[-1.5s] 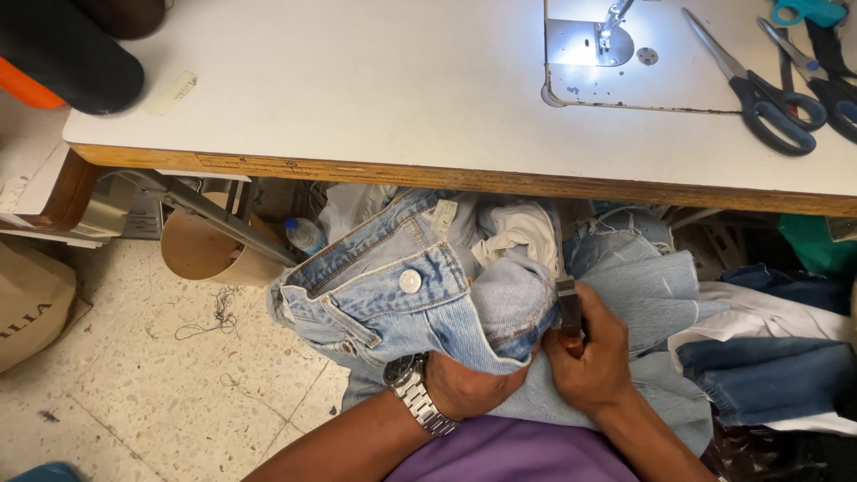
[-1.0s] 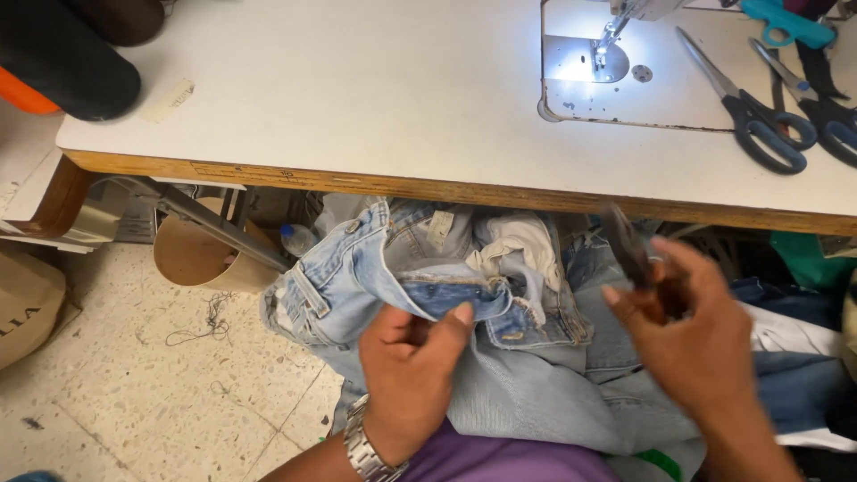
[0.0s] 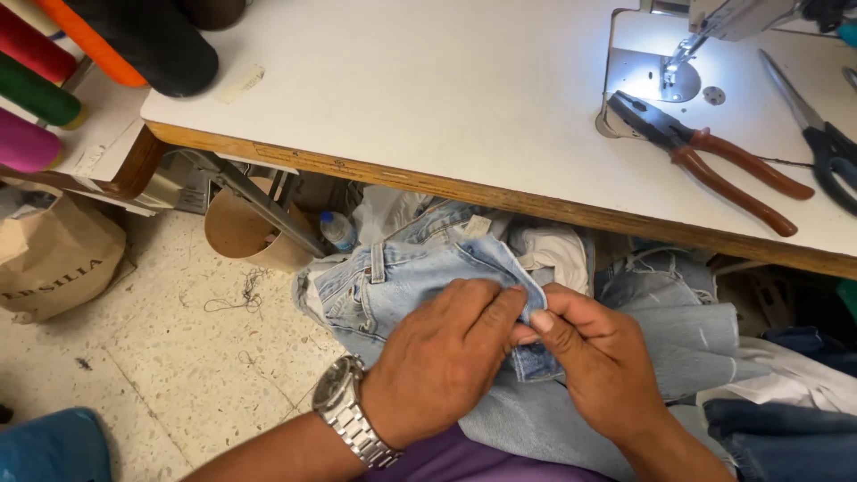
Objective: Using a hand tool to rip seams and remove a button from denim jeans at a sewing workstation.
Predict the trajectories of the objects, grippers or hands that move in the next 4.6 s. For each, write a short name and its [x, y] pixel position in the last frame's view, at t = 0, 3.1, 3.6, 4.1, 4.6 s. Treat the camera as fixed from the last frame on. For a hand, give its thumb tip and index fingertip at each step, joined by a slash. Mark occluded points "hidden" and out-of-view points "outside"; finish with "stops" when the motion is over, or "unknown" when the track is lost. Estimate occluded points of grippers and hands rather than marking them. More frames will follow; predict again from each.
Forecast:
light blue denim jeans: [449, 274] [504, 286] [474, 306] [458, 321] [479, 324]
right hand: [537, 312]/[520, 323] outside/[847, 146] unknown

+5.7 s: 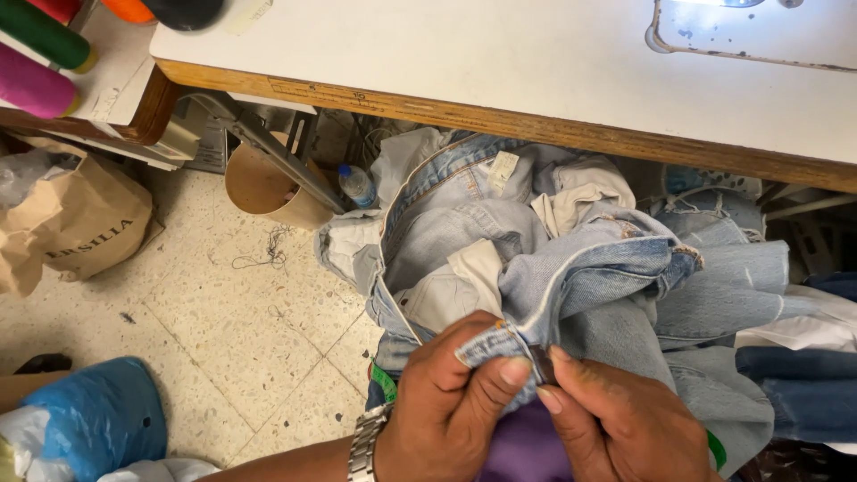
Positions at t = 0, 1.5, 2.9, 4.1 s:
light blue denim jeans: [516, 261] [528, 285] [516, 278] [491, 266]
small metal seam-cutting blade: [542, 366] [551, 431] hidden [643, 313]
left hand: [514, 356]/[514, 370] [538, 381]/[491, 413] [532, 354]/[470, 393] [402, 327]/[397, 322]
right hand: [551, 393]/[558, 351] [567, 471]/[554, 419] [610, 449]/[574, 401] [576, 356]/[598, 345]

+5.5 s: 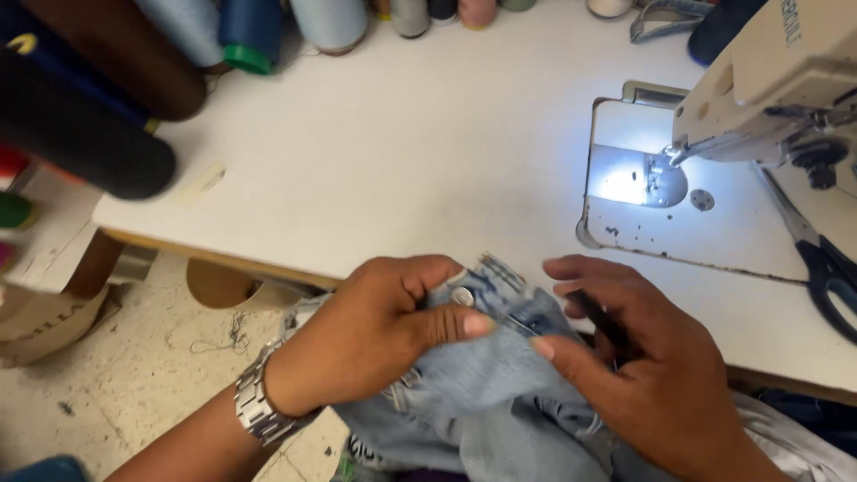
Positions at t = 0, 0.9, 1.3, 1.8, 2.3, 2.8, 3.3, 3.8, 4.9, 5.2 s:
light blue denim jeans: [482, 368] outside outside outside outside outside outside outside outside outside
small metal seam-cutting blade: [599, 319] outside outside outside outside outside outside outside hidden hidden
left hand: [491, 316]/[461, 326] outside outside outside outside outside outside outside outside outside
right hand: [547, 341]/[558, 295] outside outside outside outside outside outside outside outside outside

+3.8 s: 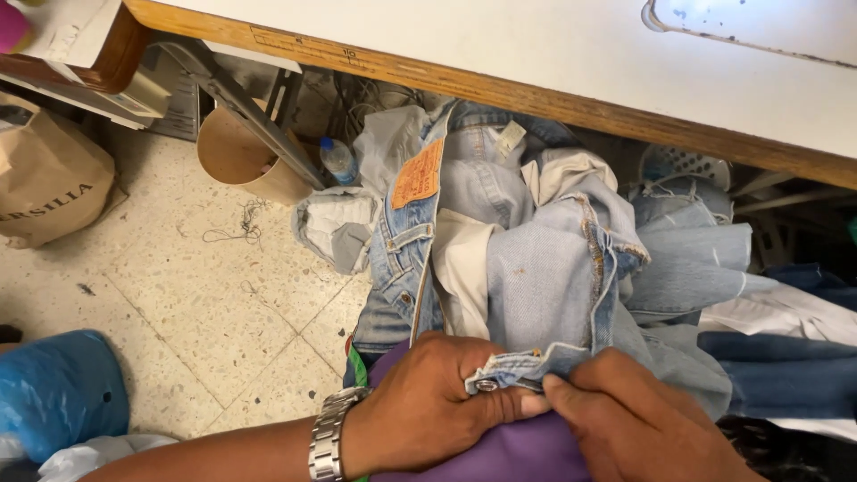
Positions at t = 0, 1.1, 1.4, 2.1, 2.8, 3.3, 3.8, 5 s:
light blue denim jeans: [502, 254] [517, 264] [522, 270] [521, 267] [519, 272] [516, 255] [487, 246] [492, 251]
small metal seam-cutting blade: [534, 386] hidden hidden hidden hidden hidden [574, 326] [596, 343]
left hand: [544, 407]/[486, 409] [575, 451]/[579, 416] [573, 431]/[532, 420] [571, 415]/[529, 414] [556, 402]/[518, 406] [530, 332]/[503, 335] [470, 368]/[512, 290] [461, 369]/[471, 340]
right hand: [581, 416]/[548, 389] [648, 464]/[599, 431] [641, 476]/[591, 436] outside/[596, 442] [633, 473]/[595, 436] [613, 365]/[623, 318] [517, 357]/[534, 357] [520, 370]/[510, 331]

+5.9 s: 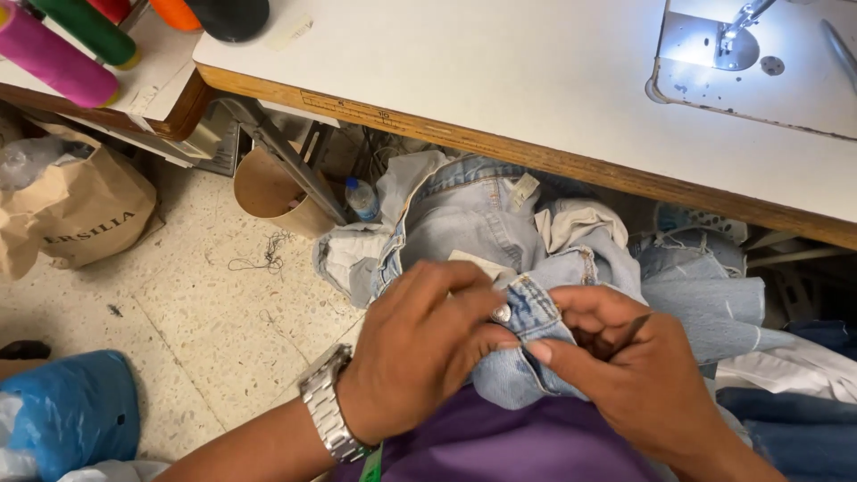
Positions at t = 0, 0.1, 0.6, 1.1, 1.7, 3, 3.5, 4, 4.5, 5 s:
light blue denim jeans: [509, 261] [508, 265] [498, 268] [497, 273] [495, 276] [500, 278] [497, 278] [504, 272] [511, 279] [528, 267]
small metal seam-cutting blade: [627, 335] [617, 341] [564, 339] [583, 329] [582, 346] [580, 334] [576, 346] [572, 360] [617, 350] hidden
left hand: [513, 341]/[501, 296] [504, 338]/[504, 325] [502, 346]/[512, 326] [493, 372]/[512, 352] [496, 394]/[516, 342] [527, 374]/[488, 378] [532, 361]/[490, 378] [519, 355]/[497, 379] [530, 403]/[515, 415] [539, 370]/[546, 373]
right hand: [536, 350]/[537, 304] [532, 346]/[540, 306] [523, 352]/[530, 301] [543, 366]/[544, 320] [548, 374]/[549, 342] [532, 339]/[542, 335] [536, 350]/[553, 365] [567, 357]/[557, 338] [577, 368]/[577, 330] [623, 362]/[601, 323]

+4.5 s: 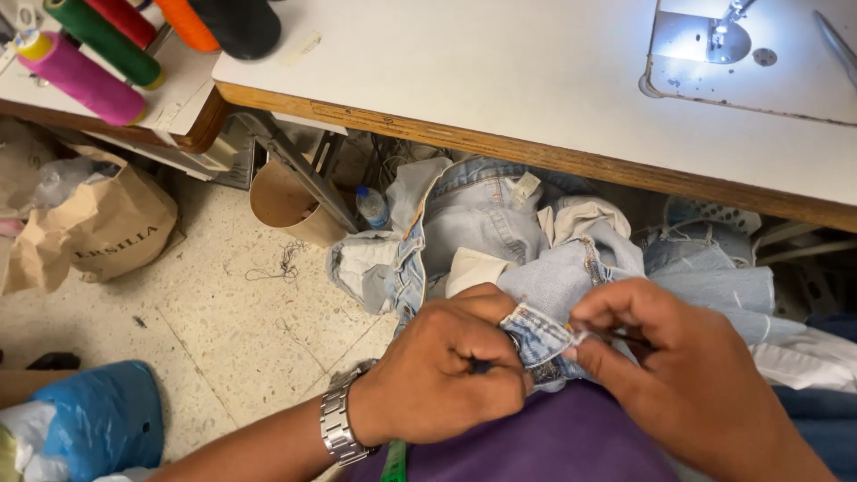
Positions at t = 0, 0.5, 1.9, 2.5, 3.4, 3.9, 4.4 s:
light blue denim jeans: [509, 268] [524, 254] [527, 259] [525, 255] [530, 254] [509, 267] [499, 273]
small metal seam-cutting blade: [616, 335] hidden hidden [560, 367] [557, 388] [555, 399] [555, 403]
left hand: [527, 381]/[513, 392] [535, 351]/[543, 354] [545, 367]/[551, 366] [545, 374]/[555, 364] [541, 370]/[537, 372] [489, 351]/[494, 322] [495, 370]/[485, 354]
right hand: [578, 354]/[577, 317] [621, 345]/[599, 309] [577, 386]/[564, 347] [573, 384]/[571, 350] [567, 405]/[572, 374] [521, 393]/[510, 377] [516, 390]/[510, 370]

